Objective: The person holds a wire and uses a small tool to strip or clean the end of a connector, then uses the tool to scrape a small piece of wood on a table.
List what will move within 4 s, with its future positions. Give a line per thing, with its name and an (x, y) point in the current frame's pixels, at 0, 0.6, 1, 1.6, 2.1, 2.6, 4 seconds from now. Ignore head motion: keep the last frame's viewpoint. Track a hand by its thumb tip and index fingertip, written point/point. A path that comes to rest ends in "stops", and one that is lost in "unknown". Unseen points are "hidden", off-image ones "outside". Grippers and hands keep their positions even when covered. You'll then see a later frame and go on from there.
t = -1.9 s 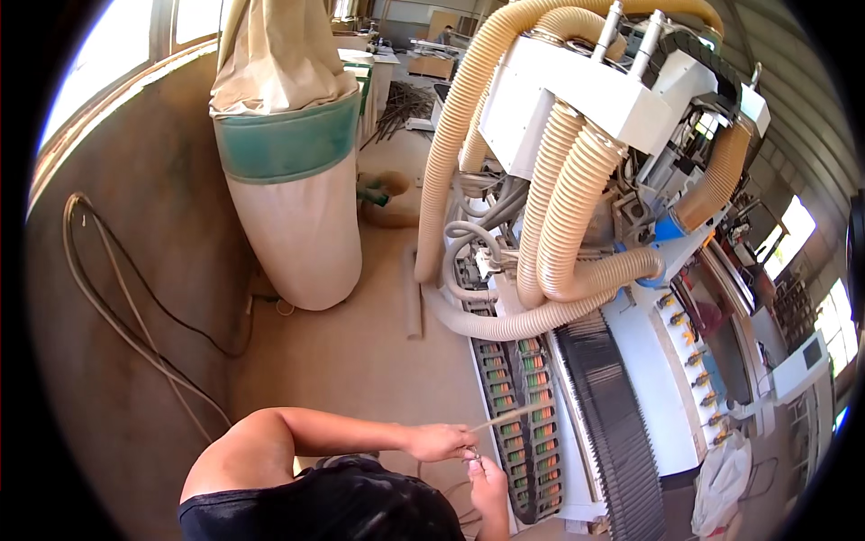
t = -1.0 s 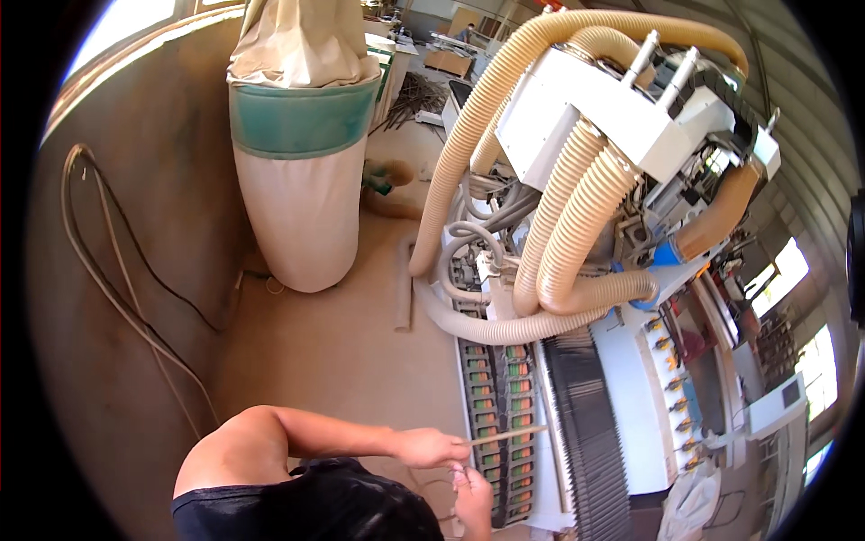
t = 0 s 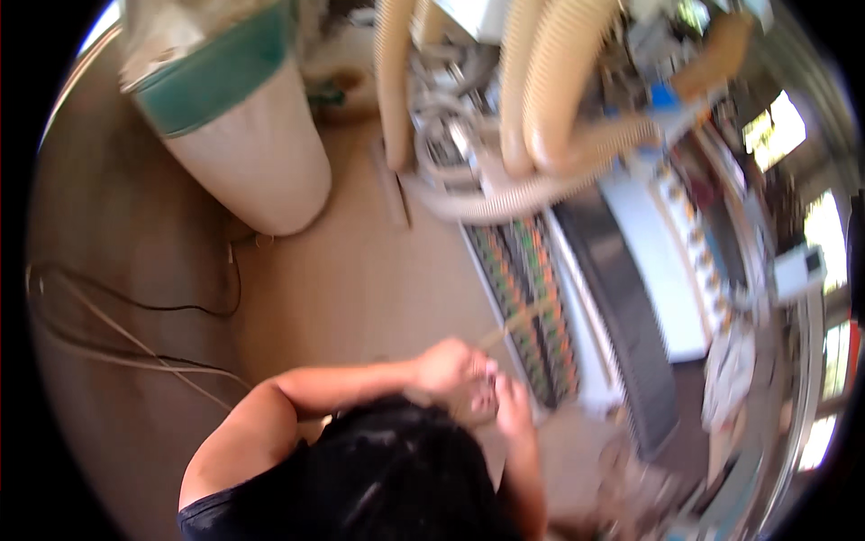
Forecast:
tan air hose with bare end: (506, 329) (515, 317) (539, 341) (533, 357) (518, 322) (511, 334) (522, 358)
tan air hose with metal nut: (493, 384) (527, 378) (532, 369) (498, 429) (476, 385) hidden (548, 384)
small metal hose connector: (497, 369) (501, 381) (510, 382) (505, 388) (493, 369) (484, 381) (505, 390)
left hand: (494, 366)/(481, 374) (500, 377)/(495, 368) (506, 377)/(502, 370) (496, 390)/(501, 379) (495, 373)/(493, 365) (477, 389)/(482, 373) (494, 389)/(483, 387)
right hand: (501, 374)/(480, 381) (501, 389)/(493, 395) (512, 388)/(509, 390) (504, 389)/(494, 396) (492, 378)/(496, 374) (485, 392)/(479, 392) (513, 400)/(520, 404)

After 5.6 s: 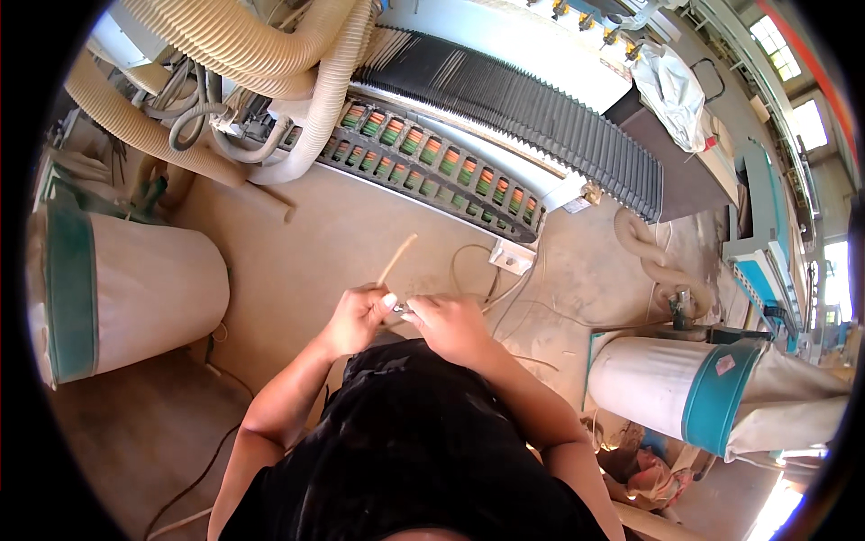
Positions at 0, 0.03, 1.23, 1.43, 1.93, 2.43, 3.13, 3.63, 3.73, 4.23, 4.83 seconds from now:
tan air hose with bare end: (393, 261) (394, 267) (397, 263) (396, 293) (381, 280) (384, 293) (421, 280) (448, 270) (453, 270) (445, 272) (444, 284)
tan air hose with metal nut: (465, 250) (462, 252) (434, 258) (437, 262) (436, 261) (443, 267) (511, 317) (525, 325) (514, 329) (486, 290) (483, 290)
small metal hose connector: (400, 308) (400, 309) (410, 307) (393, 322) (396, 311) (383, 321) (425, 318) (453, 315) (454, 319) (449, 318) (444, 318)
left hand: (397, 300)/(388, 311) (396, 298)/(386, 313) (405, 303)/(397, 306) (389, 299)/(375, 330) (392, 318)/(390, 307) (387, 332)/(380, 318) (423, 313)/(407, 313) (458, 296)/(447, 316) (457, 301)/(446, 316) (453, 297)/(438, 318) (449, 324)/(432, 317)
right hand: (409, 316)/(417, 312) (410, 315)/(418, 311) (415, 315)/(416, 307) (410, 323)/(407, 312) (407, 317)/(412, 315) (392, 325)/(389, 335) (430, 315)/(424, 335) (449, 322)/(456, 317) (450, 326)/(449, 333) stops

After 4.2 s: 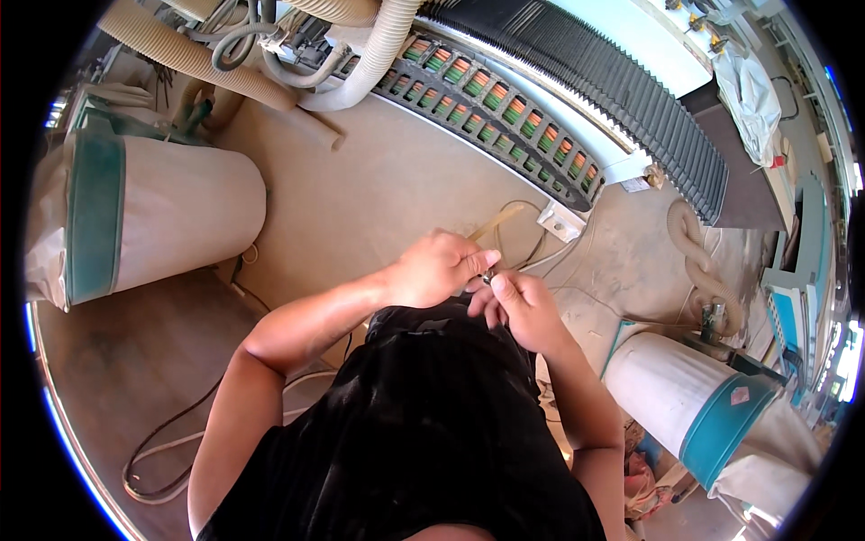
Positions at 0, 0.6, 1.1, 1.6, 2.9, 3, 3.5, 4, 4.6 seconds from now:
tan air hose with bare end: (492, 225) (488, 238) (473, 225) (473, 212) (459, 222) (447, 230) (379, 212) (442, 212) (553, 155)
tan air hose with metal nut: (532, 253) (529, 252) (547, 268) (577, 288) (495, 248) (481, 246) (479, 249) (474, 229) (616, 198)
small metal hose connector: (487, 276) (481, 275) (481, 277) (477, 266) (457, 266) (446, 274) (387, 249) hidden hidden
left hand: (496, 254)/(474, 273) (485, 283)/(468, 271) (476, 281)/(476, 272) (477, 266)/(469, 265) (452, 274)/(454, 255) (441, 282)/(439, 267) (390, 219)/(378, 258) (427, 247)/(424, 231) (555, 178)/(531, 188)
right hand: (482, 290)/(482, 289) (487, 287)/(483, 287) (484, 288)/(489, 283) (484, 284)/(494, 283) (465, 278)/(467, 285) (453, 283)/(456, 291) (394, 257)/(401, 245) (432, 240)/(426, 261) (558, 190)/(547, 201)

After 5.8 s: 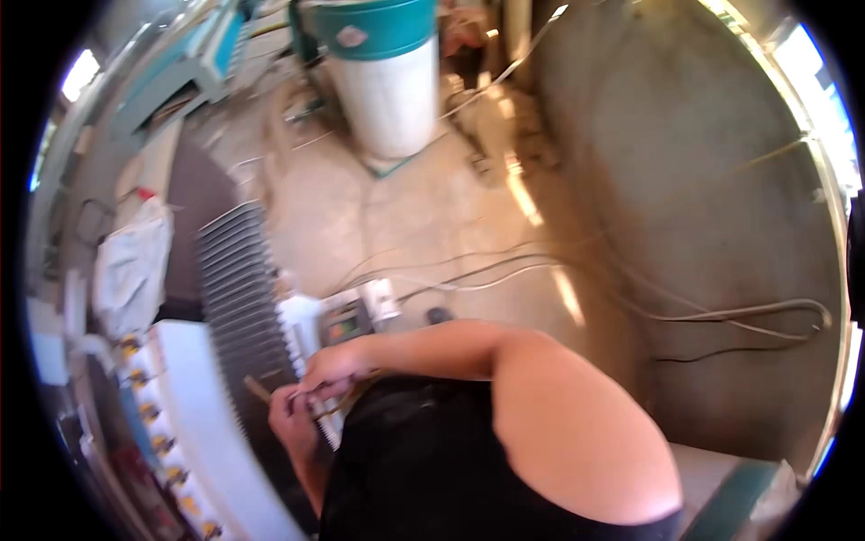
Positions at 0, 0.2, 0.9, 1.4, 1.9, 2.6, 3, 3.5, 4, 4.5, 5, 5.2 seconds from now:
tan air hose with bare end: (258, 390) (265, 364) (295, 313) (320, 289) (344, 307) (349, 309) (316, 336) (327, 333) (342, 325) (359, 312) (384, 317) (388, 316)
tan air hose with metal nut: hidden hidden hidden (422, 249) (415, 255) (413, 250) (373, 327) (385, 330) (399, 323) (414, 312) (415, 275) (413, 268)
small metal hose connector: (303, 392) (309, 379) (333, 330) (371, 296) (369, 323) (376, 318) (345, 348) (358, 347) (376, 339) (398, 327) (411, 322) (420, 315)
left hand: (301, 390)/(302, 388) (304, 374)/(303, 382) (324, 331)/(325, 335) (358, 295)/(361, 301) (363, 320)/(369, 341) (363, 309)/(374, 343) (333, 344)/(340, 373) (349, 342)/(351, 367) (368, 335)/(367, 360) (389, 327)/(388, 344) (412, 327)/(400, 323) (407, 314)/(413, 334)
right hand: (301, 392)/(318, 403) (306, 377)/(321, 393) (347, 336)/(354, 336) (378, 303)/(373, 297) (376, 322)/(372, 314) (389, 322)/(379, 309) (446, 522)/outside (459, 468)/outside (536, 345)/(510, 354) (418, 306)/(404, 291) (422, 321)/(423, 332) (429, 317)/(428, 311)

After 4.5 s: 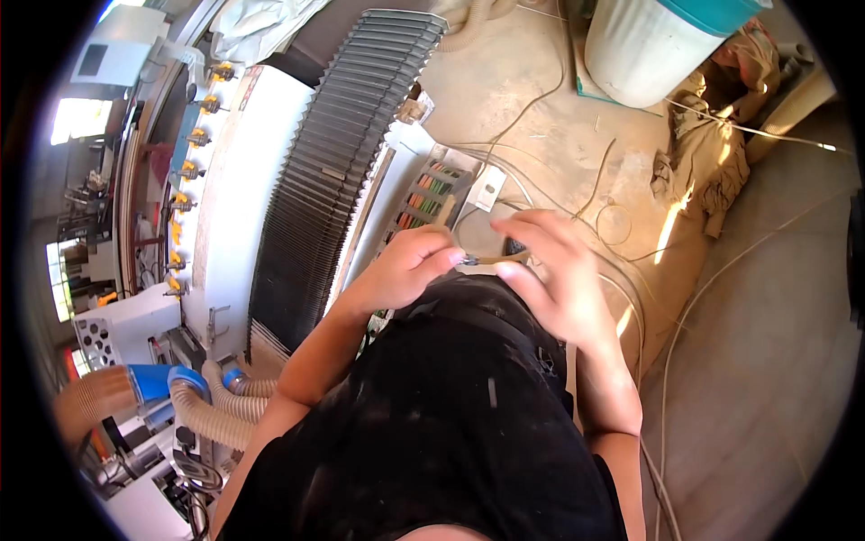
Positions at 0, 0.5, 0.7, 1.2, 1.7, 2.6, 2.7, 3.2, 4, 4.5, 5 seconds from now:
tan air hose with bare end: (443, 212) (463, 238) (467, 240) (477, 242) (447, 229) (428, 279) (426, 271) (415, 238) (409, 228) (391, 240) (365, 224)
tan air hose with metal nut: (495, 260) (528, 226) (532, 215) (510, 213) (524, 198) (520, 189) (542, 172) (531, 225) (441, 252) (416, 242) (385, 226)
small metal hose connector: (468, 260) (483, 265) (497, 263) (495, 269) (478, 261) (497, 299) (401, 293) (449, 277) (391, 241) (324, 220) (317, 202)
left hand: (459, 254)/(444, 264) (480, 273)/(473, 258) (487, 253)/(476, 273) (491, 276)/(485, 266) (485, 268)/(473, 270) (481, 285)/(477, 327) (377, 275)/(400, 323) (456, 283)/(467, 273) (403, 238)/(403, 232) (327, 217)/(326, 218) (316, 212)/(309, 205)
right hand: (501, 282)/(503, 251) (494, 277)/(485, 284) (504, 276)/(509, 268) (496, 283)/(487, 269) (499, 275)/(498, 261) (519, 293)/(519, 279) (564, 214)/(562, 208) (532, 254)/(526, 263) (417, 268)/(420, 270) (399, 251)/(408, 259) (369, 230)/(379, 240)

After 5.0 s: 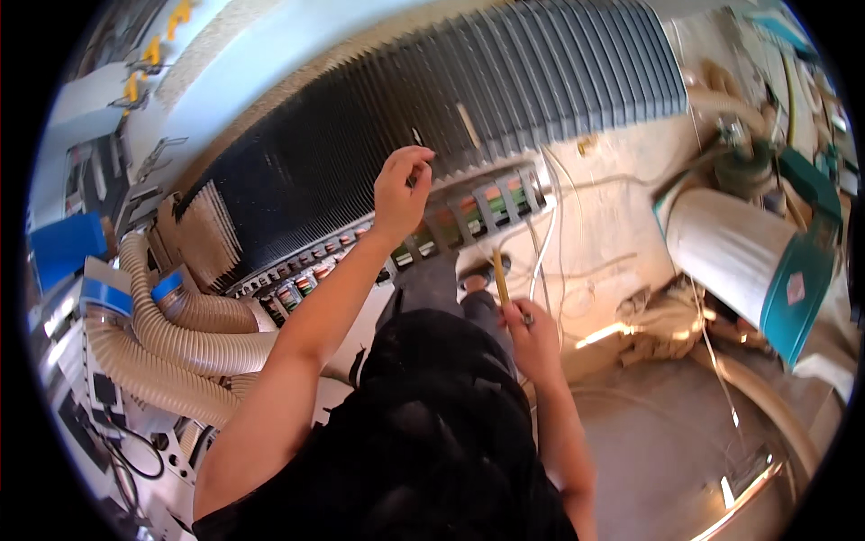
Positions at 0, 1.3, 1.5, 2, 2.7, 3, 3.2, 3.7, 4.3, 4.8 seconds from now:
tan air hose with bare end: (500, 280) (491, 374) (451, 148) (470, 151) (545, 253) (598, 294) (590, 323) (571, 394) (587, 371) (575, 392)
tan air hose with metal nut: (528, 321) (611, 444) (618, 455) (549, 527) (550, 537) (597, 482) (566, 440) (563, 399) (579, 396) (584, 408)
left hand: (431, 176)/(430, 158) (437, 352)/(428, 344) (349, 46)/(312, 90) outside (587, 108)/(528, 141) (603, 269)/(574, 269) (573, 314)/(560, 311) (574, 399)/(566, 396) (574, 382)/(588, 363) (573, 397)/(581, 390)
right hand: (508, 306)/(502, 312) (539, 428)/(543, 420) (661, 515)/(667, 512) outside outside (616, 522)/(610, 519) (554, 461)/(562, 462) (563, 410)/(574, 394) (580, 410)/(590, 389) (582, 419)/(590, 404)

